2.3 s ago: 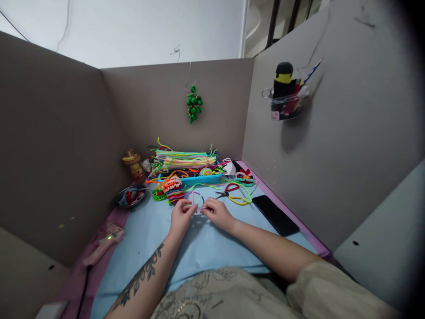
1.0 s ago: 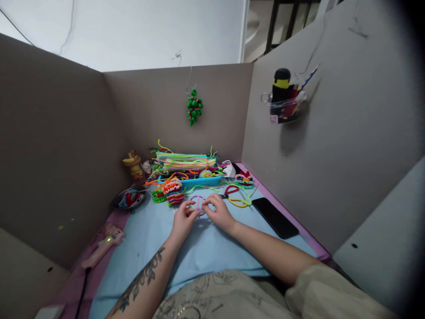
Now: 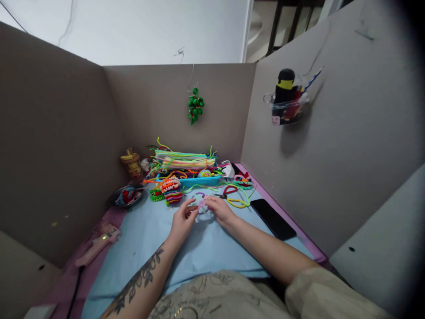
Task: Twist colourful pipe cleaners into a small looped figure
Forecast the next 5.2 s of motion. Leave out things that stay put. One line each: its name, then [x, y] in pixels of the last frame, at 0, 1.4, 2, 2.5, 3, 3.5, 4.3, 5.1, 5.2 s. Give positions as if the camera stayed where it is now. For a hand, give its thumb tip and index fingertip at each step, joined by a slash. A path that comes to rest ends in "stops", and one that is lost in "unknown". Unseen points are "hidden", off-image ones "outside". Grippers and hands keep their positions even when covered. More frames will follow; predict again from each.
left hand: [199, 210]/[196, 200] [194, 207]/[190, 202] [195, 208]/[191, 202] [198, 209]/[192, 201] [195, 207]/[186, 200] [196, 207]/[189, 198] [195, 207]/[189, 200] [198, 210]/[196, 202] [198, 209]/[192, 197]
right hand: [206, 202]/[207, 206] [200, 207]/[202, 207] [200, 206]/[201, 203] [199, 210]/[199, 208] [199, 208]/[199, 205] [201, 205]/[201, 206] [199, 208]/[200, 209] stops

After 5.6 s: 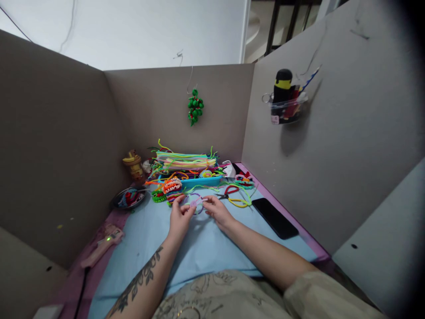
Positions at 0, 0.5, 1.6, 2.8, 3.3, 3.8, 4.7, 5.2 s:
left hand: [195, 206]/[186, 197] [194, 206]/[186, 199] [196, 207]/[188, 201] [201, 210]/[192, 203] [196, 206]/[187, 201] [197, 207]/[189, 202] [197, 208]/[188, 204] [199, 211]/[192, 206]
right hand: [203, 203]/[204, 200] [207, 203]/[203, 200] [203, 207]/[201, 203] [202, 208]/[201, 210] [201, 210]/[196, 208] [204, 210]/[200, 210] stops

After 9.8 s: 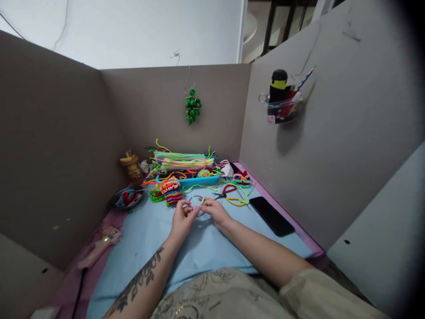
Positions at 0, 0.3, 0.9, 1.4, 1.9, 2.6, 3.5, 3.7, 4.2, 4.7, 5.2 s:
right hand: [199, 206]/[202, 211] [199, 205]/[201, 209] [200, 208]/[194, 204] [200, 208]/[196, 208] [201, 209]/[199, 212] [200, 209]/[198, 210] [201, 208]/[198, 209] [199, 209]/[198, 211] [197, 210]/[200, 210] [197, 212]/[200, 212] [200, 208]/[201, 205]

